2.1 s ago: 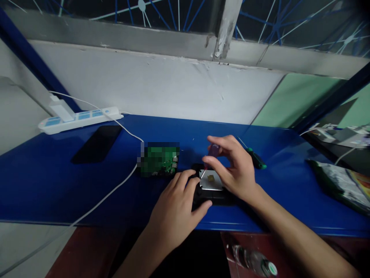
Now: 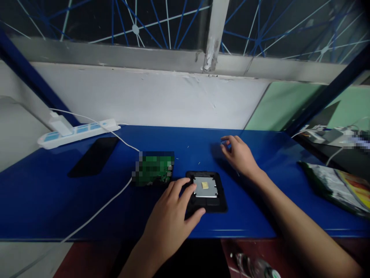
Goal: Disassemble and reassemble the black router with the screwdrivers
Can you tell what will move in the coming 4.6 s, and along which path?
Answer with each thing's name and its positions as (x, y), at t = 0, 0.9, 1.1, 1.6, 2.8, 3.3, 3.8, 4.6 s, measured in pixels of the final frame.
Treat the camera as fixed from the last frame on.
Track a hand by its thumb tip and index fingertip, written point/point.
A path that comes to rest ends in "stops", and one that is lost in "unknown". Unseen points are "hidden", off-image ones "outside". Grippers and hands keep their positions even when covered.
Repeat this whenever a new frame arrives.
clear and red handled screwdriver: (225, 149) (229, 156) stops
black router cover with metal plate and label: (206, 191) (246, 195) (252, 195) (252, 202) stops
green circuit board: (155, 169) (155, 169) (155, 169) (159, 169) (195, 185) stops
black router shell tray: (155, 172) (155, 172) (155, 172) (161, 172) (197, 187) stops
left hand: (196, 207)/(197, 187) (235, 213)/(233, 195) (244, 212)/(239, 194) (166, 187)/(165, 152) (186, 209)/(185, 161) stops
right hand: (222, 146)/(222, 140) (232, 141)/(231, 136) (230, 142)/(230, 137) (228, 143)/(229, 138) (213, 156)/(212, 151) (213, 201)/(208, 175) (216, 211)/(210, 182) (213, 209)/(208, 181)

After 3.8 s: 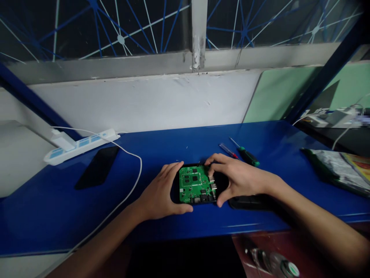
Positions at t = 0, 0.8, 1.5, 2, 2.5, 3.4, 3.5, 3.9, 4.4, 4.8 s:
green circuit board: (196, 185) (195, 184) (196, 182) (197, 172) (197, 169) (196, 163) (195, 163) (200, 160) stops
left hand: (190, 209)/(185, 163) (189, 208)/(184, 161) (188, 209)/(183, 163) (189, 210)/(179, 156) (189, 190)/(180, 148) (189, 182)/(180, 140) (187, 180)/(176, 139) (187, 177)/(176, 142) (203, 183)/(206, 142) (208, 183)/(194, 133)
right hand: (218, 208)/(211, 180) (216, 206)/(209, 179) (217, 193)/(203, 171) (217, 179)/(206, 153) (217, 176)/(207, 149) (211, 184)/(205, 142) (211, 183)/(206, 141) (213, 180)/(211, 137) (210, 184)/(210, 141) (214, 196)/(218, 135)

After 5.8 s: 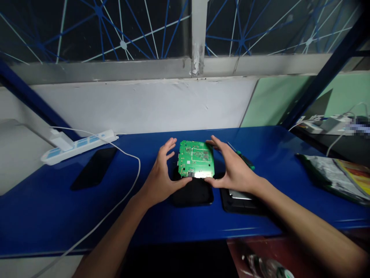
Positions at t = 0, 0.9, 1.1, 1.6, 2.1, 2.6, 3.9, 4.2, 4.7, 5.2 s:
green circuit board: (195, 160) (194, 163) (194, 164) (194, 163) (197, 165) (200, 164) (195, 167) stops
left hand: (191, 178)/(174, 140) (189, 179)/(184, 147) (189, 179)/(184, 147) (189, 180)/(186, 148) (195, 182)/(199, 145) (207, 187)/(193, 137) (193, 184)/(185, 144) stops
right hand: (207, 180)/(212, 136) (208, 181)/(210, 138) (207, 181)/(212, 136) (207, 182)/(212, 136) (206, 184)/(211, 137) (206, 200)/(216, 135) (208, 187)/(208, 139) (208, 188)/(207, 140) (215, 174)/(205, 141) (215, 177)/(205, 144)

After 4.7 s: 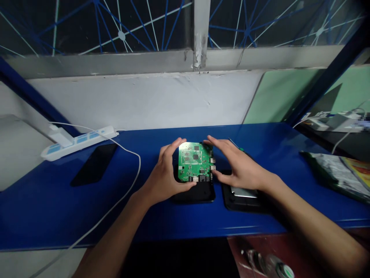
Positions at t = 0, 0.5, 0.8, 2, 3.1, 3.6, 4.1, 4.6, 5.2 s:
black router cover with metal plate and label: (243, 195) (243, 195) (243, 195) (243, 195) (243, 195) (243, 195) (243, 195) (243, 195) (217, 177)
green circuit board: (195, 163) (198, 164) (195, 170) (194, 181) (195, 183) (195, 193) stops
black router shell tray: (195, 192) (195, 192) (195, 192) (194, 187) (195, 187) (198, 200) stops
left hand: (192, 182)/(182, 140) (192, 184)/(183, 142) (187, 212)/(174, 154) (190, 208)/(183, 162) (191, 210)/(185, 174) (190, 209)/(184, 178) (205, 214)/(201, 166) (237, 221)/(233, 166) (197, 200)/(205, 151)
right hand: (216, 171)/(207, 138) (216, 174)/(207, 140) (214, 181)/(203, 144) (214, 189)/(200, 156) (211, 171)/(203, 154) (228, 144)/(228, 138) (227, 142)/(226, 137) (227, 141)/(226, 136) (244, 133)/(230, 132)

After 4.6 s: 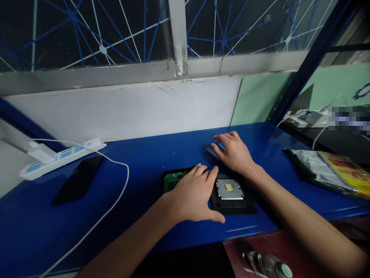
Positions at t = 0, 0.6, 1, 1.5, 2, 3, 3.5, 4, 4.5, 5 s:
black router cover with metal plate and label: (231, 194) (198, 184) (178, 173) (178, 174) (180, 170) (182, 176) (180, 173) (181, 174) (178, 186) (179, 188)
left hand: (225, 226)/(219, 169) (184, 208)/(186, 159) (169, 195)/(162, 155) (171, 195)/(164, 159) (178, 188)/(177, 153) (188, 206)/(170, 150) (178, 193)/(170, 153) (178, 195)/(170, 154) (173, 213)/(162, 161) (175, 216)/(168, 165)
right hand: (213, 145)/(212, 140) (223, 138)/(213, 137) (196, 199)/(190, 147) (197, 191)/(188, 147) (195, 189)/(192, 143) (193, 205)/(196, 141) (193, 194)/(192, 143) (193, 194)/(189, 145) (193, 214)/(184, 153) (193, 216)/(183, 158)

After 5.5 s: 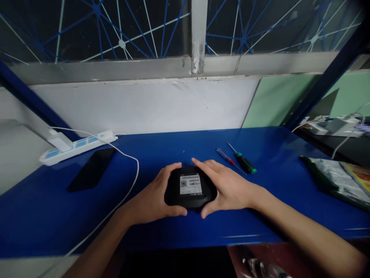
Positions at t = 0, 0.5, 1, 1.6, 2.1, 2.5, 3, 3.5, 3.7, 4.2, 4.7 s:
clear and red handled screwdriver: (230, 160) (230, 160) (230, 160) (222, 145) (198, 141) (196, 144) (216, 152) (216, 157) stops
black router cover with metal plate and label: (191, 186) (191, 188) (191, 188) (192, 193) (194, 195) stops
left hand: (186, 213)/(181, 164) (187, 210)/(182, 168) (185, 207)/(184, 172) (184, 211)/(187, 177) (191, 216)/(190, 177) (191, 216)/(190, 178) (193, 225)/(189, 177) (193, 224)/(189, 176) stops
right hand: (204, 219)/(193, 159) (203, 223)/(192, 163) (203, 184)/(199, 156) (221, 148)/(221, 136) (204, 137)/(210, 129) (201, 139)/(208, 131) (222, 142)/(226, 135) (219, 145)/(220, 138) (218, 145)/(219, 138) (220, 144)/(221, 136) (219, 144)/(222, 136)

